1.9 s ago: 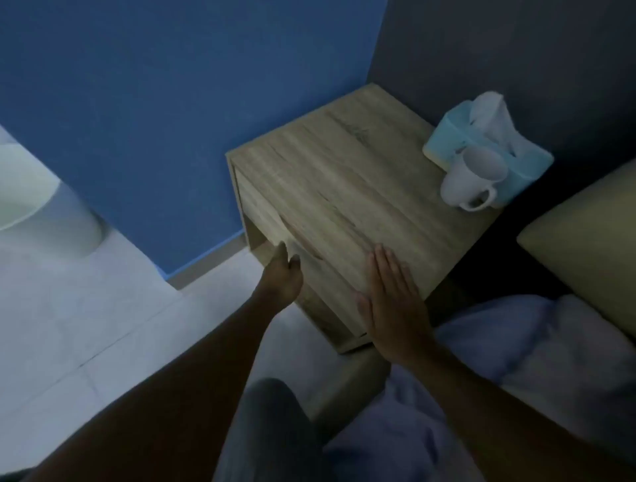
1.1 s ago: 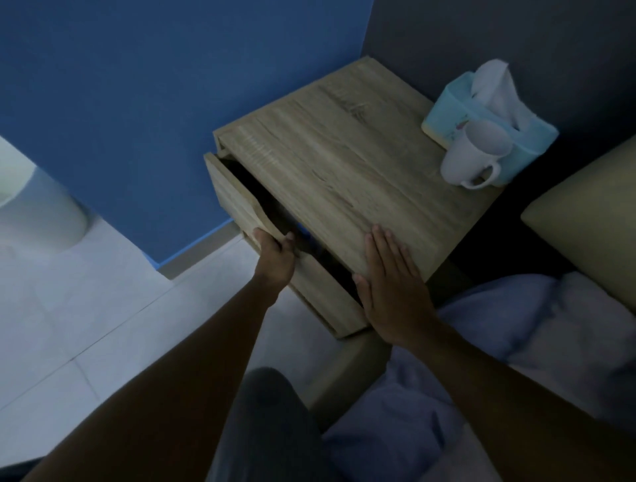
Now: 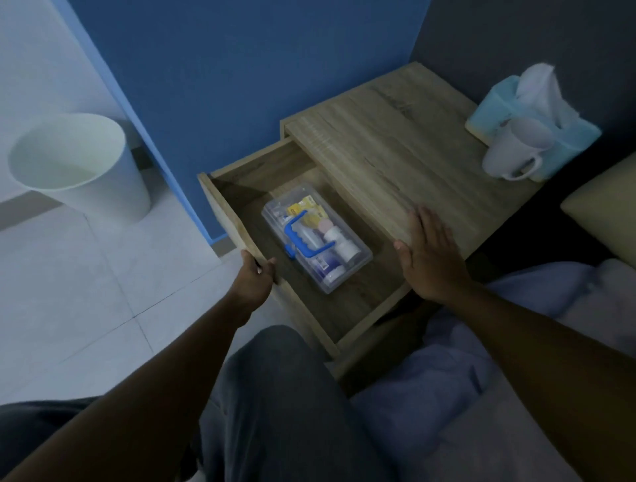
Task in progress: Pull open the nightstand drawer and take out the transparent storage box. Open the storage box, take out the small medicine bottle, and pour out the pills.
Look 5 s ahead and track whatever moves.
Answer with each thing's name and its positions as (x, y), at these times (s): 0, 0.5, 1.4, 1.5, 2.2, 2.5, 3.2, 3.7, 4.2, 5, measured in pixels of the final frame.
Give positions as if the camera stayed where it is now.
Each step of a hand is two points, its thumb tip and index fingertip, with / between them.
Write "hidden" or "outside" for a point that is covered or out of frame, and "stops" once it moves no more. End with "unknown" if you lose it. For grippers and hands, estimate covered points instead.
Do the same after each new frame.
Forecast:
wooden nightstand drawer: (298, 253) (315, 256) stops
transparent storage box with blue handle: (317, 238) (317, 238) (316, 228) (315, 227) (330, 78) (339, 80) (341, 82) (347, 88) stops
left hand: (274, 258)/(264, 247) (284, 250)/(235, 205) (289, 210)/(278, 192) (287, 202)/(277, 187) (278, 54)/(263, 52) (300, 57)/(285, 53) (301, 112)/(288, 105) (324, 108)/(320, 125) (321, 105)/(316, 116) (309, 138)/(307, 113)
right hand: (401, 241)/(416, 211) (384, 246)/(396, 212) (348, 255)/(362, 248) (349, 255)/(361, 247) (386, 97)/(389, 108) (392, 94)/(397, 108) (380, 115)/(401, 84) (366, 125)/(400, 92) (352, 148)/(400, 98) (355, 133)/(396, 94)

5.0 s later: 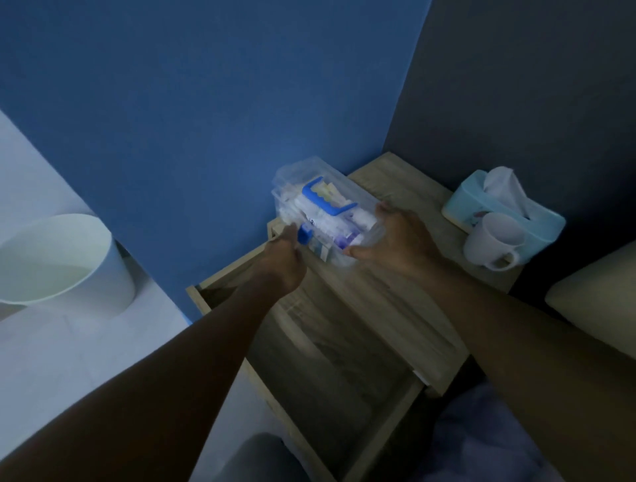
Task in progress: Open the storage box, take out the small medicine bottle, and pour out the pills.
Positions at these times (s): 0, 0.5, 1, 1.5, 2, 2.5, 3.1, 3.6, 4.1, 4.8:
small clear pill bottle: hidden (338, 202) (338, 202) (337, 202) (335, 193) (394, 191) (437, 230) (431, 247) (425, 263) (409, 269)
pink bottle cap: hidden (339, 200) (339, 200) (336, 199) (335, 189) (393, 187) (444, 225) (444, 243) (433, 260) (469, 278)
left hand: (297, 250)/(293, 223) (309, 255)/(306, 209) (306, 256)/(308, 210) (306, 256)/(307, 209) (307, 254)/(305, 208) (339, 195)/(347, 196) (417, 219)/(444, 230) (410, 242)/(430, 249) (407, 253)/(426, 262) (396, 270)/(406, 258)
right hand: (342, 250)/(377, 206) (418, 169)/(413, 146) (408, 210)/(430, 190) (335, 202)/(335, 194) (334, 195)/(335, 183) (391, 192)/(387, 181) (441, 232)/(430, 210) (437, 246)/(441, 239) (433, 267)/(418, 243) (455, 280)/(466, 279)

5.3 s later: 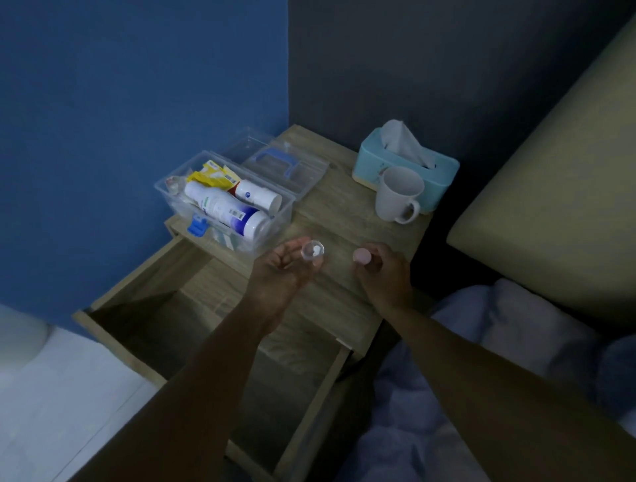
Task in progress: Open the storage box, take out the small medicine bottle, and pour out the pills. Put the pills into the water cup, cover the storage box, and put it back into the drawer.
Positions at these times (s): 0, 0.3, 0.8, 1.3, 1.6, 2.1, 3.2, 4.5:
small clear pill bottle: (313, 251) (325, 245) (333, 238) stops
white mug: (399, 194) (399, 194) (399, 194) (399, 194) (399, 194) (394, 188) (365, 210) (352, 212)
left hand: (320, 254)/(312, 241) (331, 247)/(326, 236) (341, 242)/(329, 223) (314, 275)/(306, 248) (313, 287)/(300, 256) (315, 286)/(300, 254) (315, 286)/(301, 253) (207, 245)/(176, 200)
right hand: (356, 262)/(362, 249) (354, 269)/(368, 244) (359, 266)/(373, 242) (354, 267)/(377, 239) (359, 263)/(376, 241) (375, 199)/(406, 168) (348, 221)/(378, 187) (295, 177)/(289, 189)

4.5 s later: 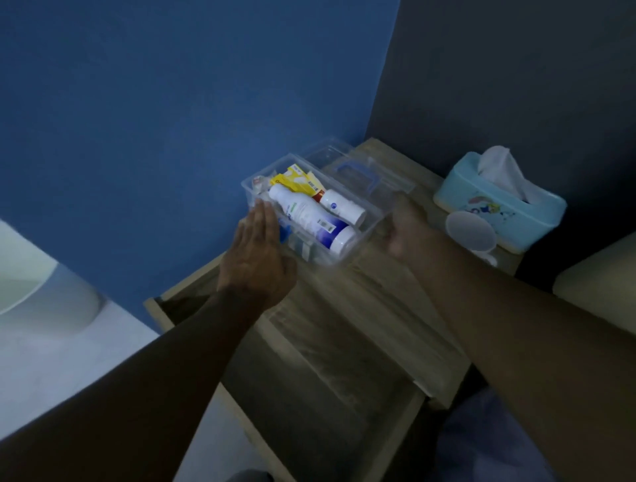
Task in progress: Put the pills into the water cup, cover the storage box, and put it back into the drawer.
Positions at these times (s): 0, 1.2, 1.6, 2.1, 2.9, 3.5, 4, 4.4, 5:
transparent storage box with blue handle: (313, 209) (310, 204) (311, 205) (311, 204) (313, 203) (314, 207) (303, 259) (287, 333) (280, 348)
left hand: (289, 253)/(266, 201) (289, 251)/(286, 252) (294, 252)/(277, 220) (318, 260)/(281, 217) (260, 219)/(250, 200) (280, 181)/(256, 180) (244, 220)/(228, 232) (222, 296)/(211, 296) (232, 315)/(225, 313)
right hand: (387, 194)/(374, 205) (336, 244)/(328, 217) (336, 245)/(329, 217) (336, 245)/(330, 219) (354, 207)/(375, 185) (356, 208)/(370, 211) (369, 275)/(382, 273) (353, 344)/(376, 331) (326, 369)/(340, 360)

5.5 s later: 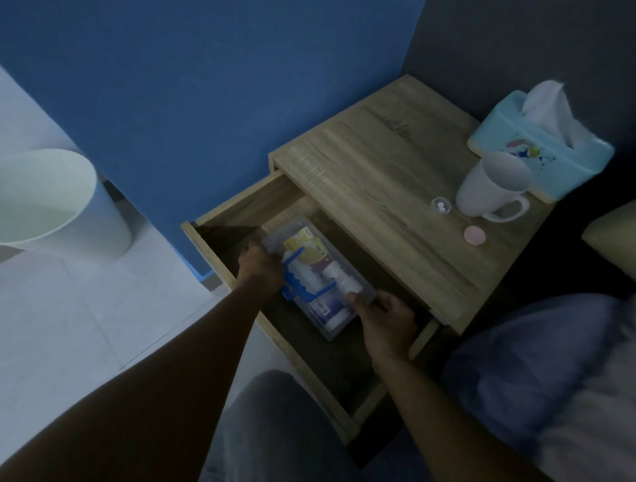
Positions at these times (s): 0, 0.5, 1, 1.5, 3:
wooden nightstand drawer: (308, 296) (308, 296) (304, 292) (318, 274) (351, 260)
left hand: (278, 250)/(272, 244) (262, 271)/(245, 218) (265, 307)/(240, 278) (309, 269)/(288, 244) (361, 267)/(357, 233)
right hand: (352, 297)/(373, 289) (389, 297)/(395, 271) (427, 299)/(432, 269) stops

